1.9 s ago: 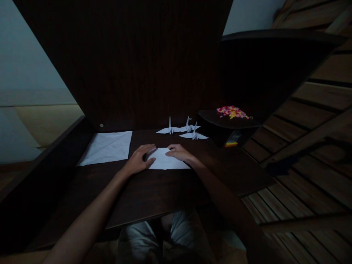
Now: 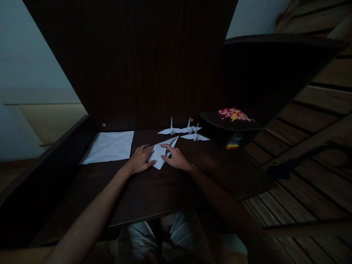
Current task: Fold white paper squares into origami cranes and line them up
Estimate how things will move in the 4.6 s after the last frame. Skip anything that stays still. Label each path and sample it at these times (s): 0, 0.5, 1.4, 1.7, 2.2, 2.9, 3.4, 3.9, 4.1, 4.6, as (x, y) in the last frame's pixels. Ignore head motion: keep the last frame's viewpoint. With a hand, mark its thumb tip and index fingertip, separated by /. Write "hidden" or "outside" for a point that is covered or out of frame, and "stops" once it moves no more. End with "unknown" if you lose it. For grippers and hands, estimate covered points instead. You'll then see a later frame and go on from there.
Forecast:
left hand: (156, 162)/(156, 153) (157, 161)/(157, 152) (151, 161)/(153, 148) (154, 162)/(155, 149) (153, 160)/(155, 150) (159, 163)/(157, 151) (159, 162)/(157, 149) (158, 165)/(155, 150) (153, 161)/(155, 152) (149, 160)/(149, 157)
right hand: (162, 156)/(159, 146) (159, 164)/(159, 142) (162, 168)/(151, 154) (162, 163)/(150, 154) (161, 165)/(152, 163) (164, 153)/(162, 152) (159, 168)/(158, 150) (160, 170)/(161, 149) (161, 169)/(160, 149) (161, 165)/(162, 149)

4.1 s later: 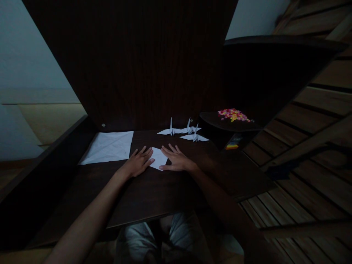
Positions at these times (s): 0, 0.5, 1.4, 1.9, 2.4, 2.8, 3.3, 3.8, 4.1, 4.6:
folded white origami paper: (158, 158) (157, 158) (158, 157) (160, 157) (159, 156) (160, 157) (158, 159) (149, 151) (156, 149) (157, 146)
left hand: (153, 161)/(155, 152) (149, 161)/(149, 158) (155, 156)/(152, 145) (156, 157)/(157, 149) (157, 156)/(156, 148) (157, 157)/(156, 148) (159, 156)/(159, 148) (148, 145)/(147, 142) (151, 150)/(152, 142) (158, 164)/(158, 142)
right hand: (160, 169)/(160, 149) (160, 165)/(162, 149) (160, 164)/(160, 148) (165, 150)/(167, 144) (166, 148)/(164, 143) (168, 145)/(164, 143) (160, 154)/(163, 141) (159, 157)/(161, 143) (167, 147)/(168, 145) (169, 145)/(169, 143)

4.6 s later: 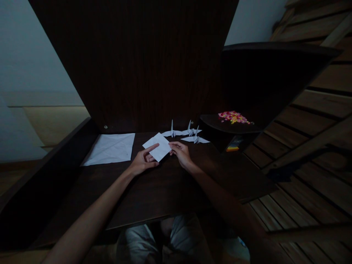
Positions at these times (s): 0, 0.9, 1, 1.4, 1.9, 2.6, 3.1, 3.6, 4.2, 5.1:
folded white origami paper: (158, 147) (156, 150) (157, 151) (157, 151) (156, 150) (158, 153) (158, 154) (159, 153) (160, 152) (159, 157)
left hand: (159, 165)/(159, 144) (157, 151)/(156, 145) (158, 153)/(156, 144) (156, 150)/(157, 146) (152, 148)/(146, 139) (150, 161)/(157, 155) (156, 164)/(157, 163) (155, 158)/(158, 153) (152, 159)/(155, 157) (154, 161)/(161, 155)
right hand: (170, 146)/(170, 145) (163, 152)/(164, 148) (162, 154)/(163, 149) (163, 153)/(162, 151) (162, 153)/(165, 140) (167, 157)/(161, 159) (162, 165)/(162, 162) (162, 158)/(161, 155) (168, 156)/(168, 147) (167, 158)/(158, 154)

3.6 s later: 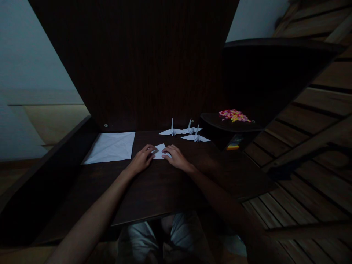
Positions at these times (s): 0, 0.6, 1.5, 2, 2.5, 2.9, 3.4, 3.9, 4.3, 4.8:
left hand: (155, 156)/(159, 151) (152, 157)/(155, 155) (154, 160)/(161, 154) (156, 159)/(158, 154) (151, 154)/(154, 153) (151, 152)/(148, 145) (156, 156)/(153, 142) (158, 157)/(152, 141) (159, 152)/(157, 148) (158, 150)/(156, 144)
right hand: (163, 156)/(161, 154) (168, 155)/(168, 146) (167, 156)/(158, 152) (167, 155)/(165, 152) (161, 162)/(160, 162) (158, 165)/(157, 162) (160, 157)/(159, 153) (161, 156)/(161, 145) (162, 151)/(163, 150) (161, 150)/(160, 145)

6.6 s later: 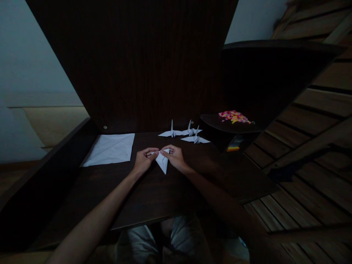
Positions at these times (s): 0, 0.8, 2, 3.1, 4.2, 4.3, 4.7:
left hand: (160, 153)/(159, 151) (159, 152)/(158, 149) (153, 151)/(157, 149) (158, 152)/(158, 148) stops
right hand: (161, 152)/(163, 151) (162, 152)/(163, 148) (164, 153)/(161, 152) (167, 146)/(162, 145) (163, 150)/(166, 143) (164, 148)/(167, 145) (164, 148)/(160, 147)

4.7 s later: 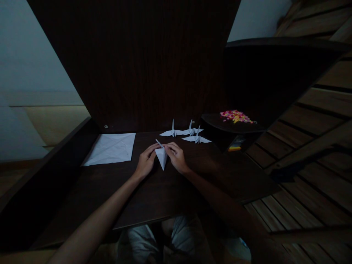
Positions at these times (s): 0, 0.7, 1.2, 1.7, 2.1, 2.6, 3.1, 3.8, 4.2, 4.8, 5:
left hand: (158, 151)/(163, 147) (163, 157)/(164, 149) (160, 152)/(159, 146) (159, 150)/(158, 146) (159, 151)/(159, 146) (157, 151)/(158, 147) (159, 153)/(161, 149) (160, 153)/(159, 146) (162, 153)/(161, 153) (160, 152)/(162, 152) (162, 155)/(161, 149)
right hand: (165, 148)/(161, 147) (165, 151)/(165, 137) (163, 150)/(162, 144) (166, 149)/(167, 146) (165, 151)/(165, 147) (165, 149)/(163, 147) (163, 152)/(163, 149) (162, 154)/(164, 146) (162, 152)/(165, 150) (168, 148)/(168, 147) (168, 147)/(168, 147)

